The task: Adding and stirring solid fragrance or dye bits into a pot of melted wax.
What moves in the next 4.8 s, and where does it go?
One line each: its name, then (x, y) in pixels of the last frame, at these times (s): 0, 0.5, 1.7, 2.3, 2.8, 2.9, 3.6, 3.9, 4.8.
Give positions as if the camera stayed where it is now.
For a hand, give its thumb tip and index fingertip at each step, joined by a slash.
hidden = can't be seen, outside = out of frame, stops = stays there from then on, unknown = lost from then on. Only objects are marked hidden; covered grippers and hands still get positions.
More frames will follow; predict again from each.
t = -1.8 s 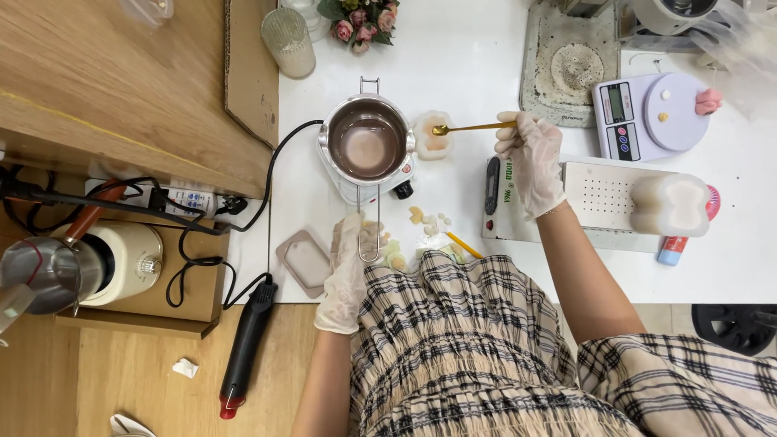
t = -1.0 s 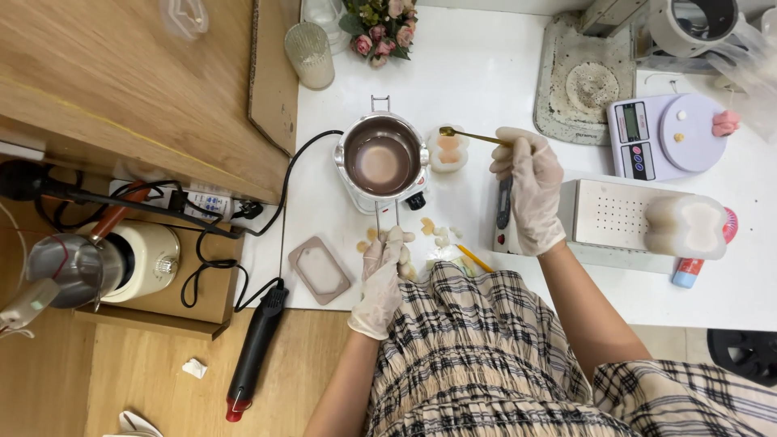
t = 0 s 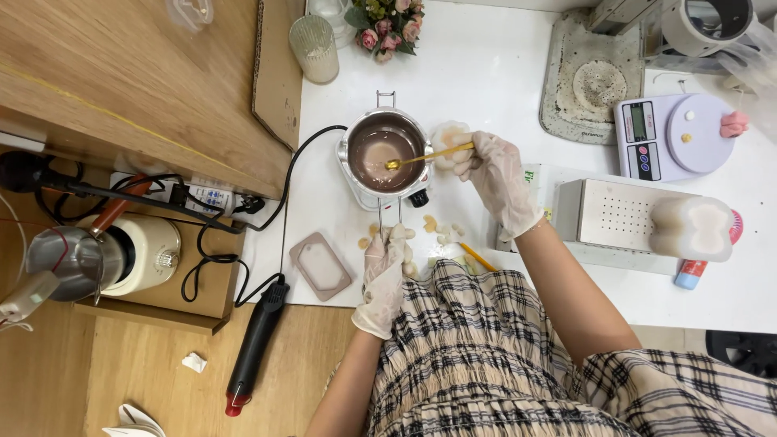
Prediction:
long-handled gold spoon: (431, 155) (499, 142) (410, 149) (432, 134) (488, 135) (488, 136) (486, 130) (433, 141) (448, 135)
left hand: (398, 233)/(411, 238) (400, 230)/(406, 233) (375, 235)/(382, 231) (354, 234)/(368, 232) (342, 241)/(351, 235) (340, 240)/(348, 236) (340, 238)/(352, 234) (340, 241)/(355, 237) (339, 241)/(355, 240)
right hand: (481, 132)/(457, 144) (544, 122)/(523, 131) (444, 137)/(428, 143) (486, 127)/(461, 130) (532, 128)/(511, 131) (526, 129)/(508, 131) (518, 126)/(501, 128) (478, 125)/(456, 130) (507, 122)/(480, 128)

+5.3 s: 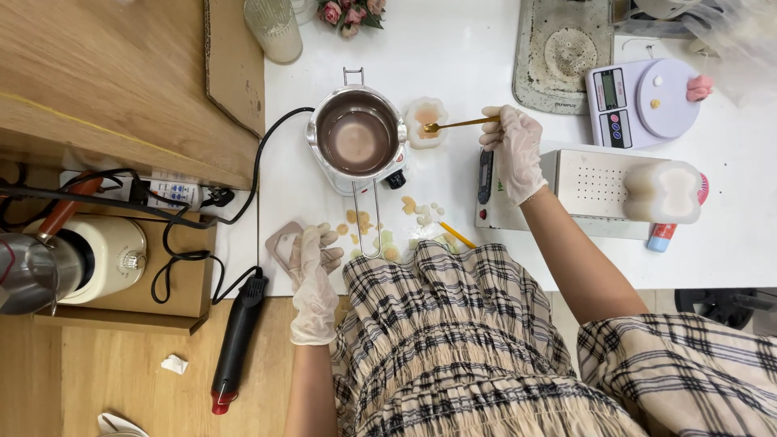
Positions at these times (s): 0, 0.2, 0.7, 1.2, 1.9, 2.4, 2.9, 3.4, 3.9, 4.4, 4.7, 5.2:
long-handled gold spoon: (465, 123) (463, 121) (464, 113) (395, 108) (401, 108) (464, 111) (442, 110) (412, 102) (362, 117) (364, 118) (401, 105) (461, 112)
right hand: (507, 106)/(487, 113) (501, 102)/(483, 111) (493, 97)/(478, 105) (441, 81)/(418, 91) (456, 85)/(431, 95) (509, 81)/(490, 94) (471, 84)/(459, 95) (458, 83)/(438, 86) (402, 92)/(385, 105) (412, 97)/(389, 107) (456, 84)/(431, 92) (509, 84)/(486, 97)

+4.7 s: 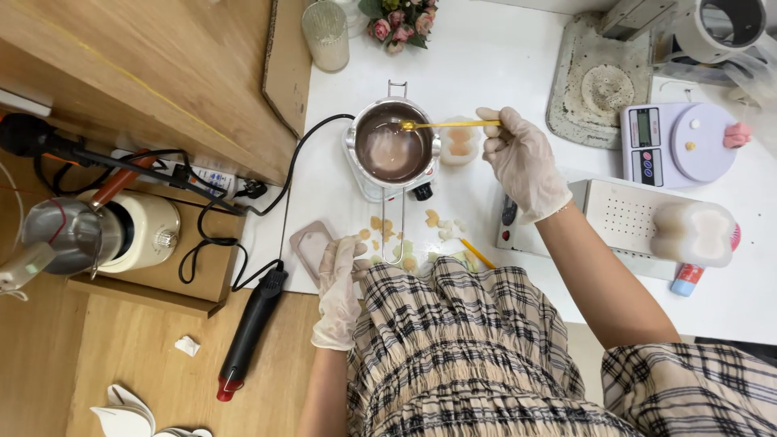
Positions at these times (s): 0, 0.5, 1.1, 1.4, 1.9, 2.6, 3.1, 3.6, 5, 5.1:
long-handled gold spoon: (452, 124) (506, 136) (491, 136) (482, 141) (480, 117) (417, 154) (490, 124) (507, 135) (426, 149) (427, 153)
right hand: (509, 109)/(483, 114) (558, 115)/(533, 125) (524, 116)/(507, 126) (483, 144)/(478, 140) (521, 106)/(505, 111) (460, 121)/(441, 137) (551, 97)/(521, 112) (546, 100)/(529, 118) (464, 119)/(449, 133) (469, 119)/(451, 135)

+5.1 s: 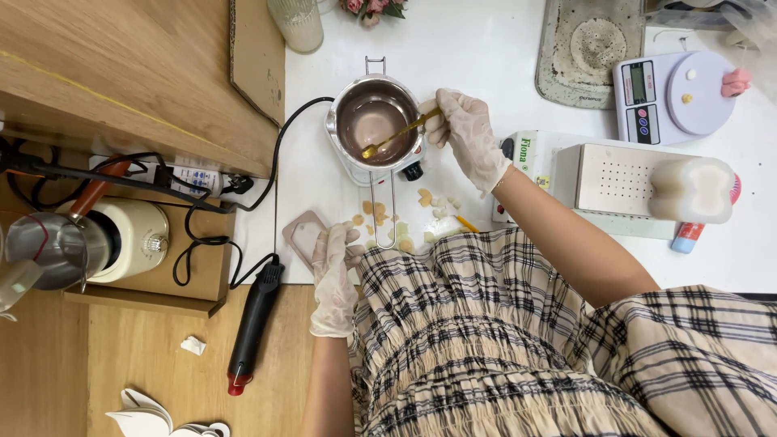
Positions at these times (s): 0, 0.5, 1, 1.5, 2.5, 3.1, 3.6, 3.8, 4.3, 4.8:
long-handled gold spoon: (403, 131) (475, 89) (487, 104) (480, 102) (391, 111) (491, 89) (480, 106) (471, 111) (463, 109) (418, 103)
right hand: (444, 91)/(427, 110) (537, 51)/(506, 73) (525, 63)/(510, 85) (499, 85)/(495, 91) (440, 78)/(420, 94) (551, 58)/(524, 74) (505, 79)/(498, 89) (479, 103)/(480, 99) (470, 110)/(468, 100) (458, 78)/(442, 86)

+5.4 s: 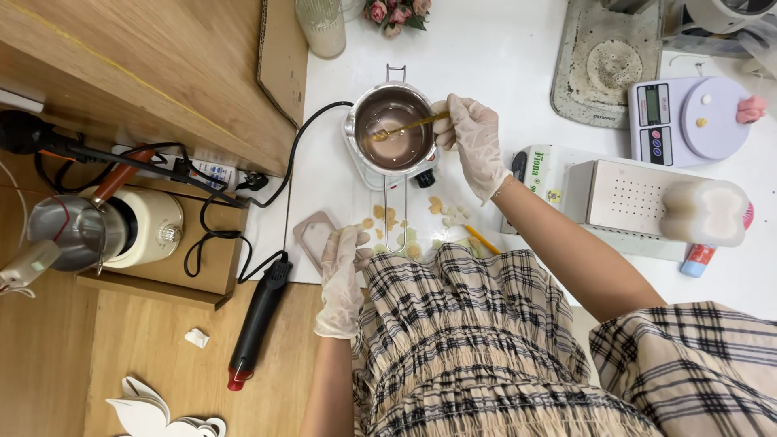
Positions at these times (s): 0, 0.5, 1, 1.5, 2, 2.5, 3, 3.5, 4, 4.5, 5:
long-handled gold spoon: (413, 125) (459, 107) (509, 114) (493, 120) (491, 100) (427, 120) (431, 115) (508, 107) (495, 120) (491, 118) (492, 111)
right hand: (453, 98)/(437, 112) (521, 84)/(494, 97) (570, 79)/(543, 100) (510, 103)/(508, 106) (528, 87)/(518, 89) (460, 98)/(450, 105) (484, 91)/(464, 103) (559, 88)/(542, 99) (531, 93)/(521, 107) (523, 92)/(514, 106) (526, 86)/(515, 98)

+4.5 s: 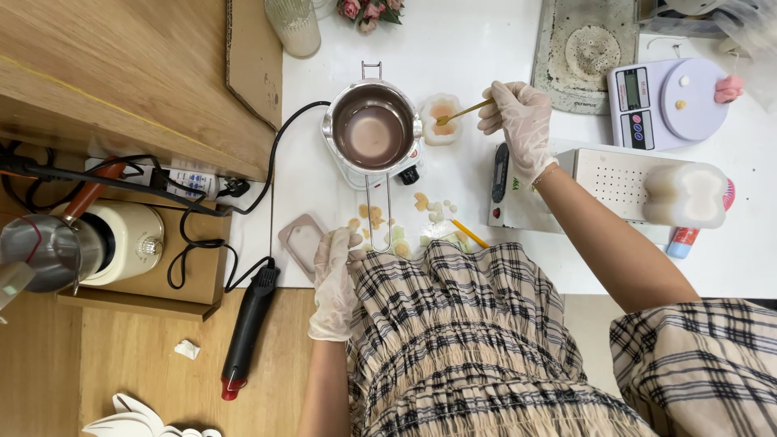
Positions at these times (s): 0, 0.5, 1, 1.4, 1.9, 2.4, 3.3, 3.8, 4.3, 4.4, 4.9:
long-handled gold spoon: (467, 110) (467, 104) (401, 109) (387, 116) (388, 120) (467, 94) (468, 98) (474, 83) (398, 119) (393, 125) (461, 105)
right hand: (497, 83)/(489, 97) (499, 77)/(489, 89) (445, 85)/(430, 91) (422, 93)/(411, 96) (432, 89)/(414, 102) (522, 70)/(501, 77) (504, 70)/(489, 83) (516, 58)/(498, 69) (434, 94)/(418, 103) (432, 98)/(416, 109) (518, 88)/(494, 97)

